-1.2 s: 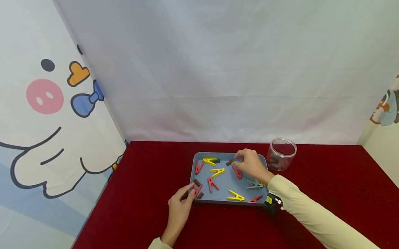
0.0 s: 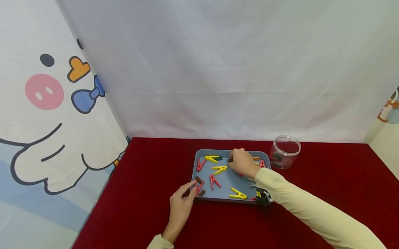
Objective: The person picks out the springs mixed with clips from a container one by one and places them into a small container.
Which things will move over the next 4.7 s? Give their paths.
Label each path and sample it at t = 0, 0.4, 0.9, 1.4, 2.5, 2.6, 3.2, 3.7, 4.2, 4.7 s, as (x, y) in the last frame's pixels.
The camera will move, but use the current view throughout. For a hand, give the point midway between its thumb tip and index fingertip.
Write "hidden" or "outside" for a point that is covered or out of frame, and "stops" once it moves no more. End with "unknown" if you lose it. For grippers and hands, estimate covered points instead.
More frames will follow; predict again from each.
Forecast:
brown spring: (230, 160) (230, 159) (232, 160) (235, 160) (242, 164) (242, 164) (246, 165) (249, 163) (253, 162) (256, 161)
right hand: (226, 161) (226, 162) (230, 162) (229, 159) (234, 162) (234, 162) (239, 163) (242, 162) (246, 161) (249, 160)

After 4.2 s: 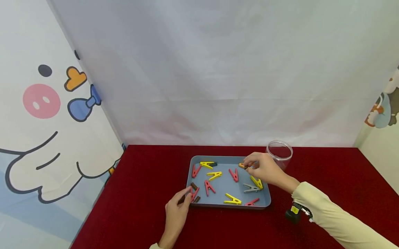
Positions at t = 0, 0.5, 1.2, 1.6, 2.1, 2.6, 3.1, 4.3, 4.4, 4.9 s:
brown spring: (246, 167) (249, 165) (256, 161) (261, 158) (267, 153) (272, 150) (275, 151) hidden hidden hidden
right hand: (240, 165) (242, 164) (249, 160) (254, 157) (259, 153) (265, 150) (268, 150) (268, 152) (266, 151) (258, 151)

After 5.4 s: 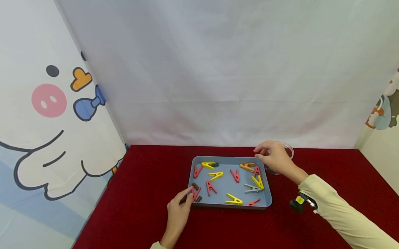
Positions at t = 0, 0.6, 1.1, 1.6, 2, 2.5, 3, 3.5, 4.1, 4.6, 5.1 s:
right hand: (250, 152) (240, 155) (235, 158) (230, 159) (224, 161) (218, 162) (212, 164) (208, 165) (209, 166) stops

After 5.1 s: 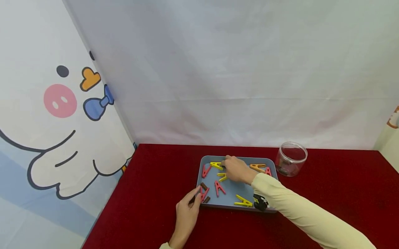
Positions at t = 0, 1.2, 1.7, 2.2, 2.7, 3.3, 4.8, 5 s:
dark green spring: (223, 164) (229, 168) (231, 170) (234, 171) (237, 171) (240, 169) (254, 168) (258, 167)
right hand: (221, 165) (228, 169) (227, 169) (229, 169) (231, 168) (234, 167) (249, 169) (252, 167)

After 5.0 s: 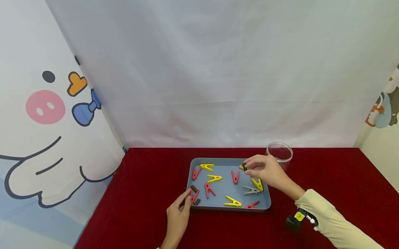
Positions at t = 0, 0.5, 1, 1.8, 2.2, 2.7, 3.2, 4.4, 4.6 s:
dark green spring: (245, 167) (253, 161) (260, 156) (274, 152) (277, 152) hidden hidden hidden hidden
right hand: (240, 168) (248, 162) (254, 157) (267, 152) (270, 152) (271, 152) (270, 151) (254, 158) (250, 160)

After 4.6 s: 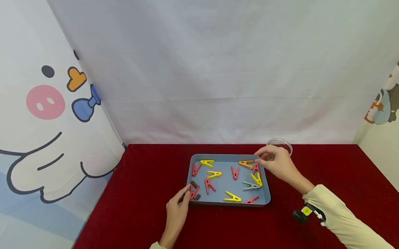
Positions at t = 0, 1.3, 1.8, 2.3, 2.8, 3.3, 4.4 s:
right hand: (250, 156) (230, 169) (223, 173) (217, 178) (210, 181) (204, 185) (193, 192)

